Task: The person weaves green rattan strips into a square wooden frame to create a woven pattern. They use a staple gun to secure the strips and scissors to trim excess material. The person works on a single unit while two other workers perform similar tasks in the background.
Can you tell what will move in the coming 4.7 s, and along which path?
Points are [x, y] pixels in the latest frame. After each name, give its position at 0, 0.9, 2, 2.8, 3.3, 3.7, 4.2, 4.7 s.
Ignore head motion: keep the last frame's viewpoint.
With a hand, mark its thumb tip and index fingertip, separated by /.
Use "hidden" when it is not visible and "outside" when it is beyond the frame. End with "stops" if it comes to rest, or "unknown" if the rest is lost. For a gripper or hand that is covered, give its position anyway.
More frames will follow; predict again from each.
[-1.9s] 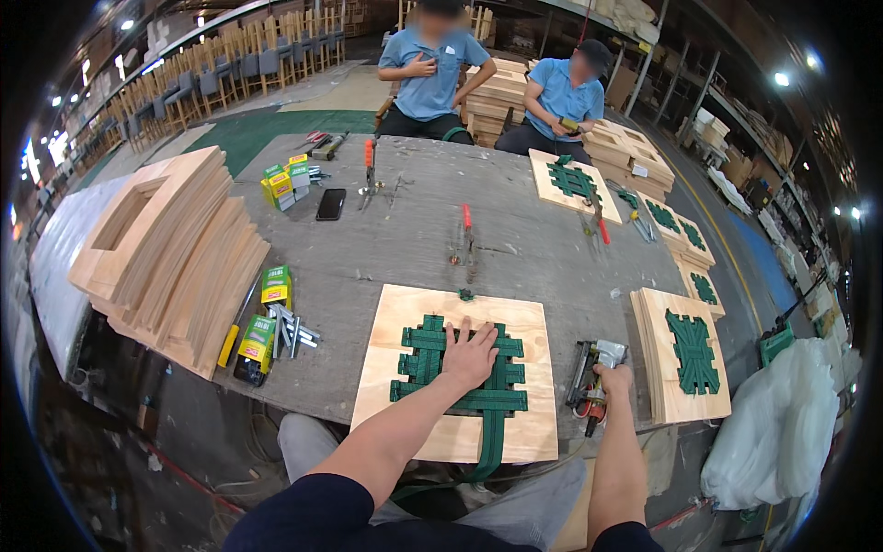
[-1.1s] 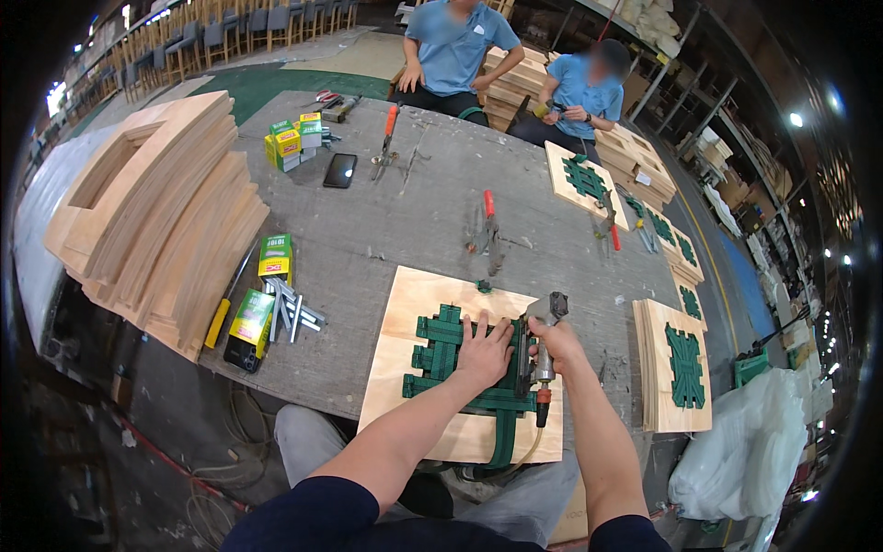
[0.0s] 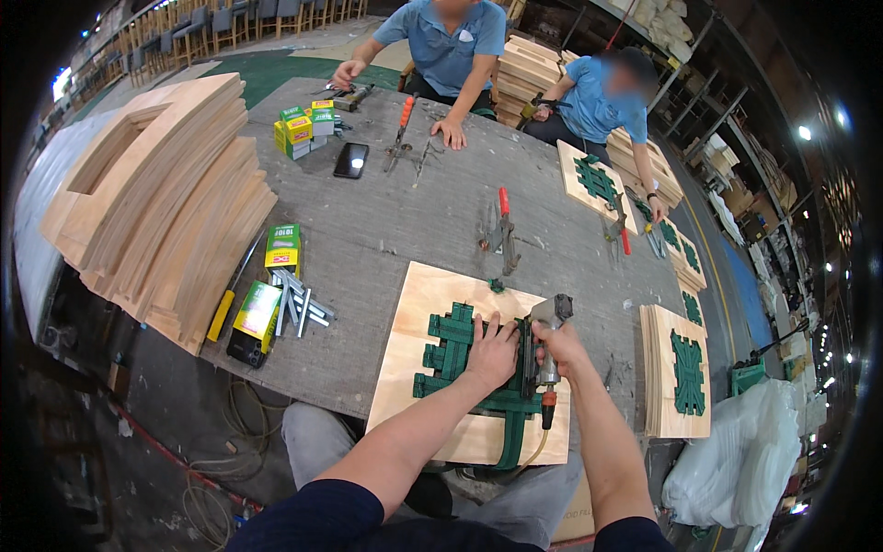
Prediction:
pneumatic staple gun: [545, 353] [548, 357] [583, 370] stops
long green webbing strip: [513, 433] [513, 435] [499, 436] [506, 460] [508, 440] [503, 446] [505, 455] [504, 462]
left hand: [517, 347]/[516, 330] [511, 348]/[512, 334] [499, 471]/[488, 456] [505, 522]/[485, 530] [472, 522]/[455, 510] [485, 455]/[521, 430] [485, 457]/[526, 433] [486, 454]/[525, 441]
right hand: [532, 323]/[533, 328] [532, 329]/[535, 334] [590, 367]/[600, 359] [520, 436]/[494, 444] [506, 441]/[494, 450] [498, 453]/[486, 465] [503, 464]/[491, 475] [504, 474]/[491, 485]

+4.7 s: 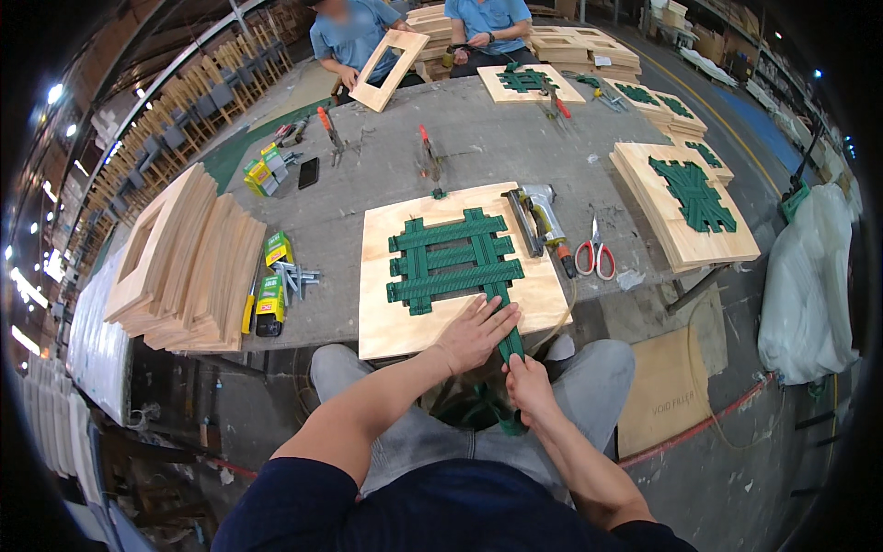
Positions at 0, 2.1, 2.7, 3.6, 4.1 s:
pneumatic staple gun: [538, 221] [553, 222] [573, 258] [524, 323] [514, 329]
long green webbing strip: [509, 342] [524, 327] [522, 326] [528, 324] [525, 319]
left hand: [493, 342]/[519, 312] [506, 353]/[521, 335] [512, 346]/[521, 324] [529, 356]/[528, 331] [532, 349]/[530, 333]
right hand: [512, 354]/[504, 370] [553, 219]/[562, 214] [565, 243]/[576, 242] [518, 319]/[523, 321] [505, 324]/[513, 327]

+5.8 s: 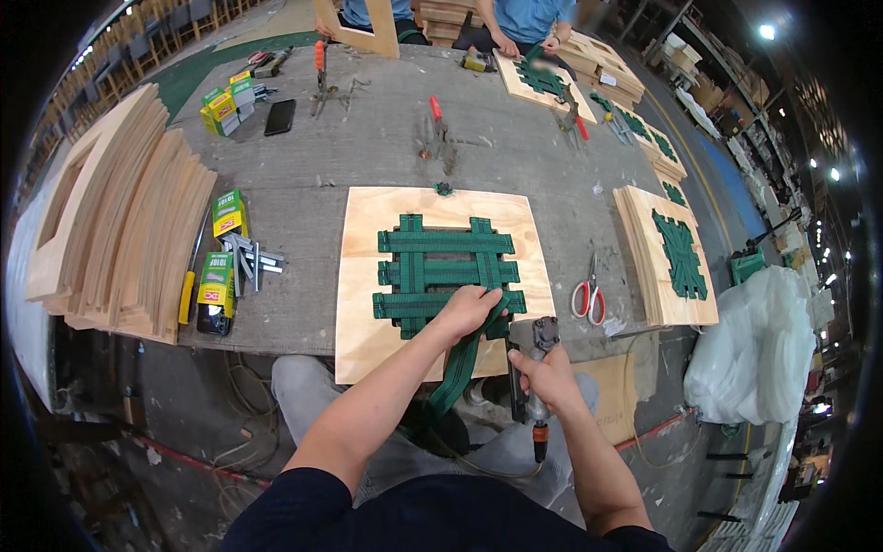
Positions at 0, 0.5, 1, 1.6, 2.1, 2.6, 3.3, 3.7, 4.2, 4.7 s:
pneumatic staple gun: [533, 370] [522, 370] [544, 352] [546, 297] stops
red-handled scissors: [589, 293] [589, 293] [589, 293] [589, 293] [589, 293] [589, 293] [589, 293] [589, 293] [584, 289] [586, 340]
long green webbing strip: [461, 363] [461, 364] [445, 386] [490, 344] [486, 344] [486, 345] [490, 345] [484, 344] [468, 349] [461, 359]
left hand: [501, 290]/[503, 304] [502, 290]/[504, 305] [498, 308]/[490, 315] [494, 338]/[483, 337] [491, 341]/[483, 340] [496, 342]/[487, 344] [495, 342]/[486, 345] [489, 344]/[482, 342] [482, 330]/[480, 331] [485, 290]/[489, 307]
right hand: [511, 353]/[517, 354] [503, 354]/[507, 355] [549, 318]/[546, 323] [542, 286]/[562, 286] outside [635, 539]/[624, 542] [628, 546]/[625, 544] [587, 416]/[588, 412] [580, 300]/[596, 284] [571, 361]/[582, 328]

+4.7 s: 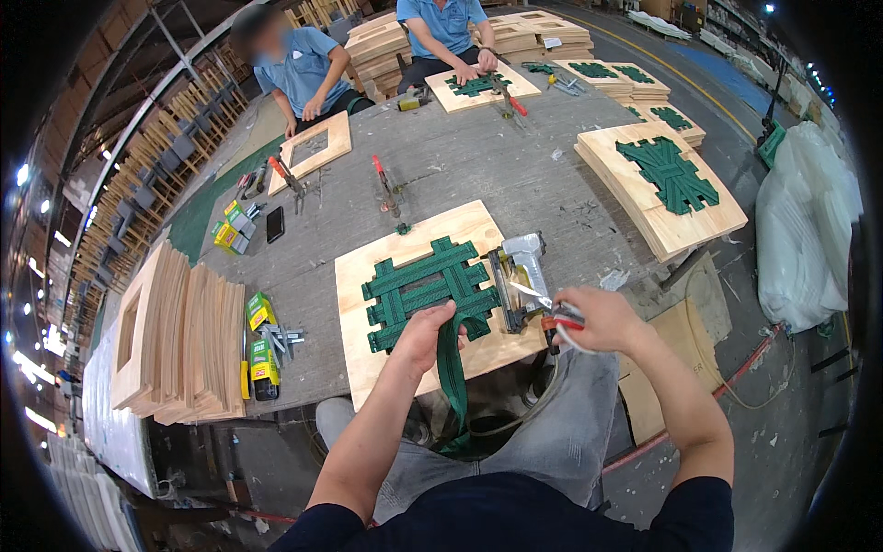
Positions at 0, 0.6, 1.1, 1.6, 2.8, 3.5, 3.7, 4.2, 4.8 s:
red-handled scissors: [555, 309] [519, 333] [522, 337] [513, 344] [591, 272] stops
long green webbing strip: [450, 366] [448, 374] [445, 373] [438, 375] [298, 401] [430, 404] [418, 393] [400, 389] [423, 363]
left hand: [449, 300]/[461, 312] [454, 313]/[461, 328] [449, 310]/[455, 326] [434, 312]/[447, 324] [216, 403]/[236, 385] [389, 380]/[419, 354] [358, 321]/[380, 308] [347, 327]/[363, 316] [393, 320]/[403, 319]
right hand: [558, 335]/[562, 298] [531, 349]/[527, 317] [529, 350]/[528, 320] [518, 354]/[513, 328] [418, 421]/[428, 386] [457, 441]/[450, 441] [475, 455]/[469, 451] [448, 431]/[457, 434] [446, 402]/[444, 402]

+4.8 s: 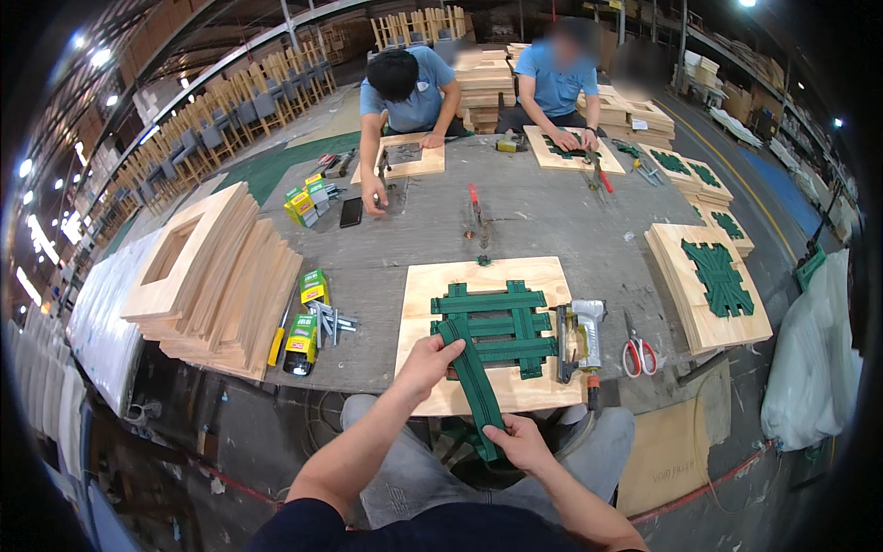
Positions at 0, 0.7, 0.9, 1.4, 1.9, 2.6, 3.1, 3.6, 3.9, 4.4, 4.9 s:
long green webbing strip: [476, 386] [501, 369] [493, 365] [489, 372] [476, 354] [488, 369] [500, 341] [497, 367] stops
left hand: [463, 339]/[471, 342] [490, 331]/[486, 326] [491, 332]/[486, 327] [489, 318]/[486, 319] [484, 293]/[484, 301] [483, 307]/[482, 312] [511, 351]/[511, 353] [487, 293]/[489, 301] [486, 296]/[489, 305] [487, 301]/[486, 296] [485, 314]/[484, 302]
right hand: [485, 428]/[480, 428] [504, 406]/[507, 388] [494, 354]/[491, 346] [514, 322]/[499, 333] [495, 347]/[484, 351] [504, 290]/[502, 285] [505, 289]/[503, 290] [502, 295]/[502, 287] [500, 302]/[500, 296] [499, 300]/[498, 295] [497, 289]/[498, 288]

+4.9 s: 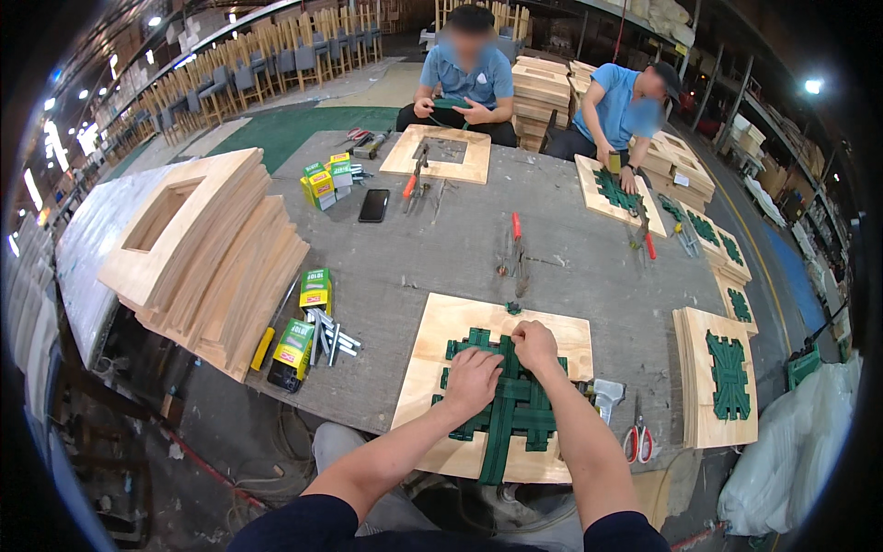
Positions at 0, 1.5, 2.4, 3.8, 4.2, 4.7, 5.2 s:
pneumatic staple gun: [603, 400] [603, 400] [597, 395] [527, 366] [521, 364] [525, 369] [539, 370]
left hand: [499, 368]/[500, 354] [509, 364]/[507, 338] [515, 364]/[512, 337] [506, 362]/[506, 344] stops
right hand: [513, 337]/[514, 335] [604, 371]/[606, 373] [600, 356]/[604, 364] [515, 329]/[521, 337] [507, 329]/[512, 336] [511, 334]/[517, 340] [524, 335]/[529, 340]

